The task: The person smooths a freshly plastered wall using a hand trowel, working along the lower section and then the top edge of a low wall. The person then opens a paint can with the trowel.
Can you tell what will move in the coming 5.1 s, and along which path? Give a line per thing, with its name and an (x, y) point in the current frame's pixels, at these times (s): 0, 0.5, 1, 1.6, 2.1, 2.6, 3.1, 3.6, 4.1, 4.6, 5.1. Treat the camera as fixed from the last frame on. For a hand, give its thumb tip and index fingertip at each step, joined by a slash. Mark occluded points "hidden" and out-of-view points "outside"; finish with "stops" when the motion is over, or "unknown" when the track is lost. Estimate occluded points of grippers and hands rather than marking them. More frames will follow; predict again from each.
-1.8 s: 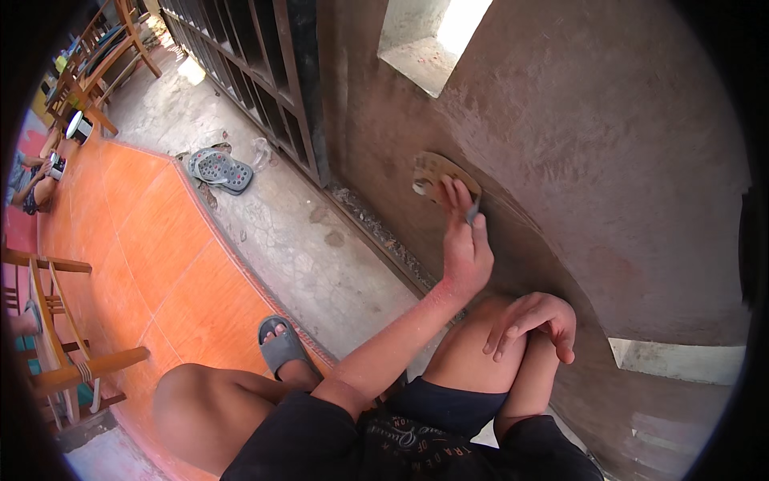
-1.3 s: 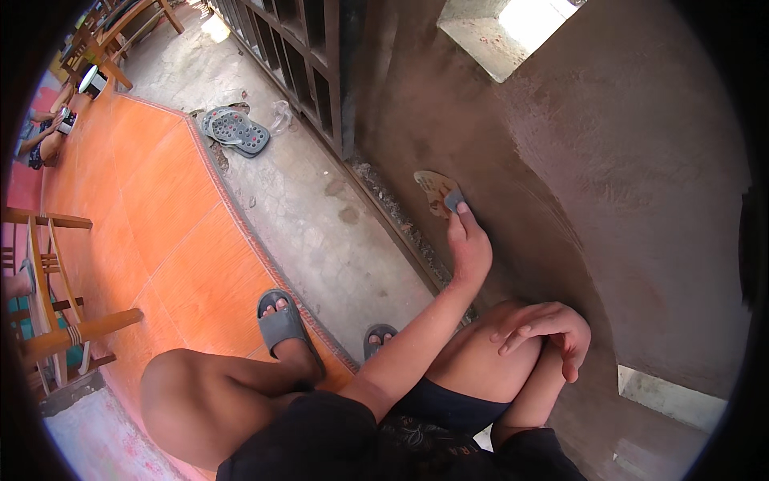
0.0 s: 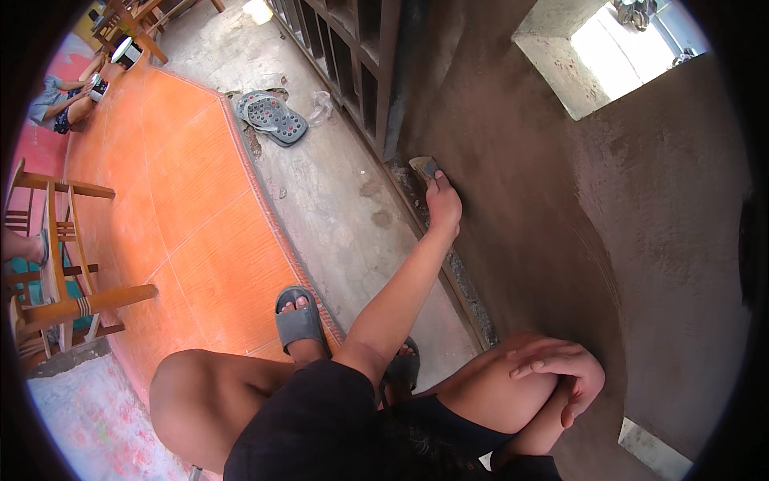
flat gray flexible plastering trowel: (425, 170) (408, 152) (415, 158) (471, 204) (432, 173) (422, 143) (415, 134) (450, 185) (554, 367) (582, 390) outside
left hand: (423, 157)/(431, 159) (412, 148)/(425, 149) (429, 162)/(444, 162) (485, 204)/(489, 205) (450, 181)/(459, 180) (441, 157)/(452, 156) (429, 137)/(445, 140) (444, 180)/(445, 204) (550, 378)/(515, 358) (626, 432)/(637, 379) outside
right hand: (562, 433)/(532, 367) (554, 439)/(520, 375) (559, 435)/(522, 368) (534, 376)/(522, 315) (536, 406)/(513, 348) (542, 416)/(511, 361) (542, 414)/(513, 358) (535, 355)/(529, 294) (516, 402)/(517, 327) (586, 423)/(564, 403) outside

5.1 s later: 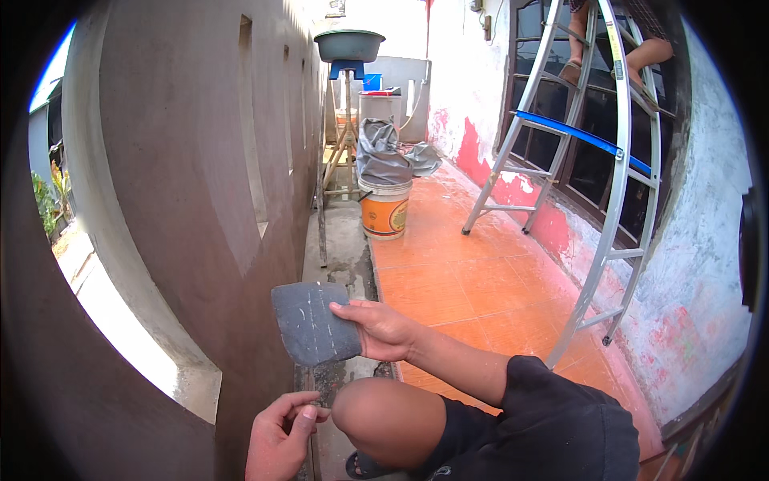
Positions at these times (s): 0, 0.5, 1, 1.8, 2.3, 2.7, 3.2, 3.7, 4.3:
flat gray flexible plastering trowel: (315, 322) (310, 286) (322, 308) (266, 343) (275, 345) (276, 386) (249, 354) (280, 412) (286, 352)
left hand: (310, 406)/(317, 400) (276, 291)/(283, 301) (277, 318)/(282, 322) (274, 352)/(275, 350) (252, 319)/(250, 315) (246, 325)/(246, 320) (237, 321)/(236, 320) (238, 315)/(237, 316) (234, 429)/(237, 426)
right hand: (335, 305)/(316, 313) (314, 266)/(301, 273) (321, 299)/(315, 301) (260, 358)/(256, 354) (268, 346)/(271, 335) (269, 382)/(271, 375) (243, 361)/(239, 342) (275, 406)/(278, 410) (283, 368)/(269, 377)

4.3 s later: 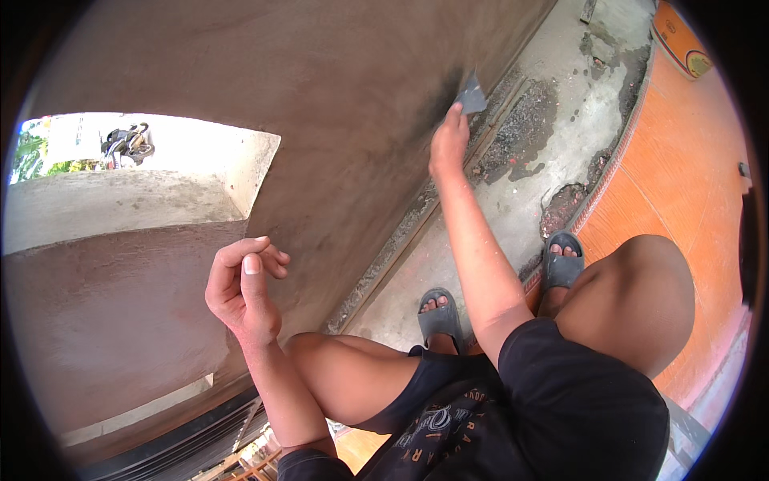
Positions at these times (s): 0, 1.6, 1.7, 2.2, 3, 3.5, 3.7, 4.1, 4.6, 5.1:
flat gray flexible plastering trowel: (470, 95) (458, 91) (393, 134) (352, 182) (421, 120) (558, 59) (570, 44) (605, 18) outside outside
left hand: (254, 253)/(267, 242) (278, 217)/(300, 210) (283, 204)/(305, 197) (299, 188)/(318, 183) (331, 196)/(349, 193) (456, 84)/(465, 90) outside/(508, 4) outside outside outside
right hand: (451, 116)/(428, 116) (396, 140)/(413, 118) (370, 153)/(385, 124) (350, 191)/(363, 159) (408, 126)/(410, 116) (582, 75)/(566, 71) (587, 53)/(575, 57) (619, 30)/(611, 28) unknown

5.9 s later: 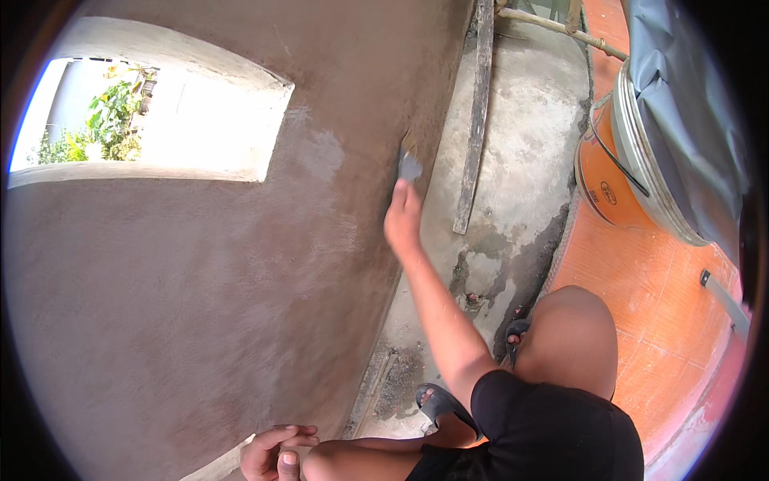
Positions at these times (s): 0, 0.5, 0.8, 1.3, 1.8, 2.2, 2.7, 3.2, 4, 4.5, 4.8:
flat gray flexible plastering trowel: (408, 160) (381, 229) (416, 98) (423, 101) (407, 129) (409, 123) (374, 204) (374, 201) (360, 254) (367, 252) (402, 208)
left hand: (291, 444)/(291, 424) (327, 372)/(330, 365) (306, 367)/(311, 359) (311, 364)/(312, 358) (311, 352)/(315, 345) (333, 355)/(337, 348) (343, 346)/(350, 340) (354, 338)/(359, 331) (338, 339)/(345, 330) (398, 378)/(403, 364) (381, 367)/(386, 354)
right hand: (391, 194)/(384, 193) (370, 237)/(371, 219) (394, 139)/(384, 140) (407, 142)/(398, 141) (396, 157)/(389, 151) (397, 149)/(389, 150) (375, 191)/(370, 184) (369, 211)/(369, 196) (371, 218)/(364, 218) (368, 245)/(369, 227) (399, 204)/(388, 209)

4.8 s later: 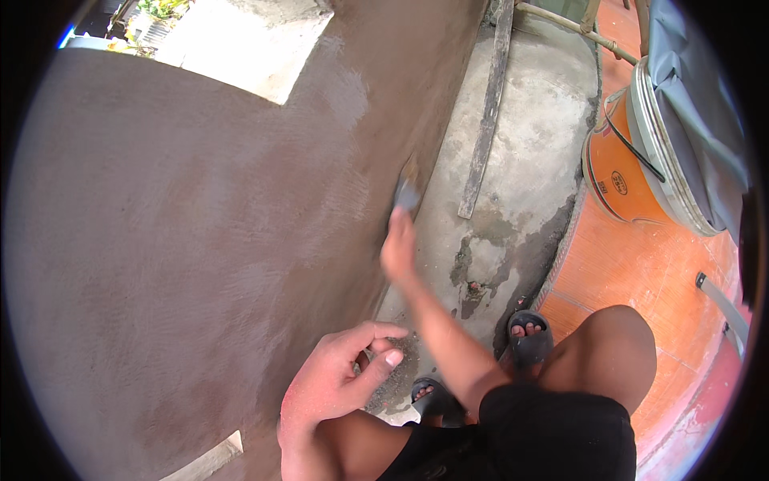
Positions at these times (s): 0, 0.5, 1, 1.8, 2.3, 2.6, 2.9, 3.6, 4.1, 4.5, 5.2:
flat gray flexible plastering trowel: (408, 185) (375, 252) (388, 247) (405, 231) (393, 273) (431, 156) (369, 317) (421, 166) (420, 183) (428, 163) (407, 189)
left hand: (391, 352)/(395, 338) (376, 348)/(382, 331) (340, 323)/(348, 312) (343, 356)/(351, 332) (356, 351)/(363, 326) (344, 348)/(350, 322) (347, 341)/(354, 321) (323, 343)/(334, 321) (329, 340)/(338, 318) (336, 330)/(342, 311) (349, 340)/(351, 325)
right hand: (407, 181)/(393, 186) (400, 190)/(390, 189) (390, 232)/(382, 231) (400, 225)/(392, 225) (391, 248)/(386, 247) (420, 174)/(402, 183) (375, 286)/(368, 291) (406, 204)/(395, 210) (399, 227)/(389, 237) (409, 193)/(400, 200) (408, 181)/(404, 176)

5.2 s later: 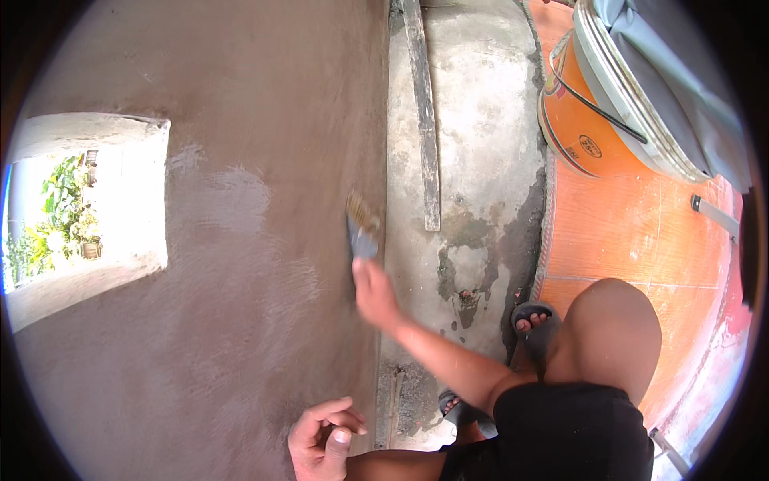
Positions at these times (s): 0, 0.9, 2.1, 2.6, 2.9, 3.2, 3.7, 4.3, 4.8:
flat gray flexible plastering trowel: (363, 227) (354, 222) (375, 80) (379, 101) (360, 68) (322, 207) (335, 191) (354, 58) outside
left hand: (346, 420)/(345, 401) (299, 425)/(297, 411) (297, 426)/(298, 413) (305, 429)/(298, 416) (304, 427)/(303, 415) (308, 423)/(309, 411) (296, 428)/(298, 415) (290, 424)/(291, 412) (284, 455)/(292, 444)
right hand: (360, 220)/(355, 213) (352, 217)/(352, 199) (374, 113)/(365, 120) (373, 128)/(366, 138) (352, 110)/(345, 120) (327, 192)/(324, 172) (339, 189)/(336, 170) (351, 75)/(342, 89) outside

